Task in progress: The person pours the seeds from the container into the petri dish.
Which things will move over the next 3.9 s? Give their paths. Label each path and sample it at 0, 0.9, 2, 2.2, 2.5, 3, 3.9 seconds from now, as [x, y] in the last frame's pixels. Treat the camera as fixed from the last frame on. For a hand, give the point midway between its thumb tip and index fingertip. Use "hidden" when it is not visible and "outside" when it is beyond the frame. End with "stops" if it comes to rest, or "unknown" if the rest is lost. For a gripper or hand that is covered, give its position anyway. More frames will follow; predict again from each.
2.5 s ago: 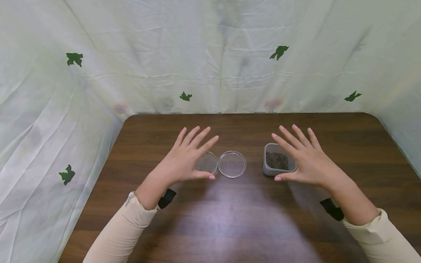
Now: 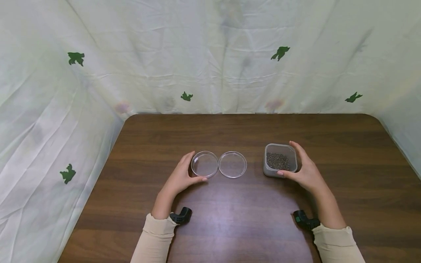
square clear plastic seed container: [280, 160] [280, 160] [282, 157] [282, 156] [280, 154] [270, 149] [249, 146]
right hand: [278, 157] [279, 159] [283, 157] [282, 156] [279, 155] [268, 149] [246, 147]

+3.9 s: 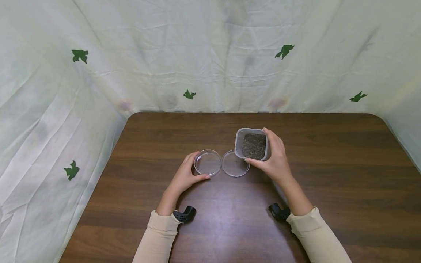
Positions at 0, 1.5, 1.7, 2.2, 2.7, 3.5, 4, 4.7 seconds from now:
square clear plastic seed container: [252, 145] [226, 147] [225, 147] [222, 147] [220, 147] [219, 145] stops
right hand: [248, 145] [220, 149] [218, 149] [215, 149] [212, 149] [209, 150] stops

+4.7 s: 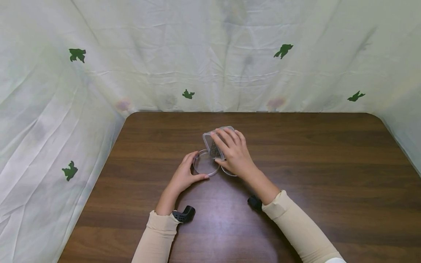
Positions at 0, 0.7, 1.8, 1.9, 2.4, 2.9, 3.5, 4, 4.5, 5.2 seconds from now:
square clear plastic seed container: [218, 143] hidden hidden [219, 143] [219, 143] [220, 143] [220, 144] [222, 143] [226, 141] [233, 139]

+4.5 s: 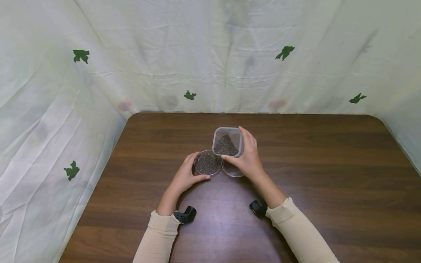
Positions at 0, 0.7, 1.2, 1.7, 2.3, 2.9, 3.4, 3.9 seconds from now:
square clear plastic seed container: [228, 142] [235, 140] [242, 141] [253, 141] [266, 144] [276, 148] [281, 150] [284, 151]
right hand: [224, 142] [233, 140] [241, 140] [252, 141] [265, 143] [275, 147] [280, 150] [283, 151]

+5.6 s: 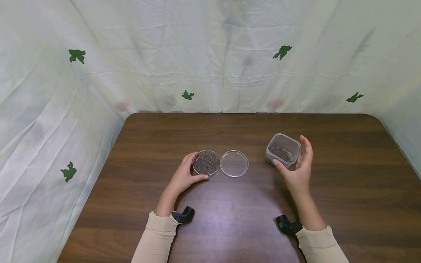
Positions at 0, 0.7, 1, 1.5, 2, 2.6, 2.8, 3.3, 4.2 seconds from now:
right hand: [282, 149] [255, 160] [248, 163] [243, 166] [237, 167] [234, 164] stops

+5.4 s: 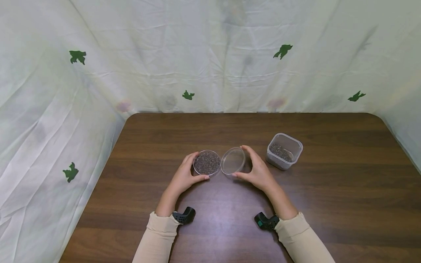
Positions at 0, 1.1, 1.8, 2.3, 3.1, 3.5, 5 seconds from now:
clear round petri dish lid: [233, 161] [228, 159] [225, 157] [223, 156] [220, 157] [216, 158] [208, 161]
right hand: [231, 160] [222, 158] [218, 155] [216, 154] [211, 154] [208, 157] [205, 161]

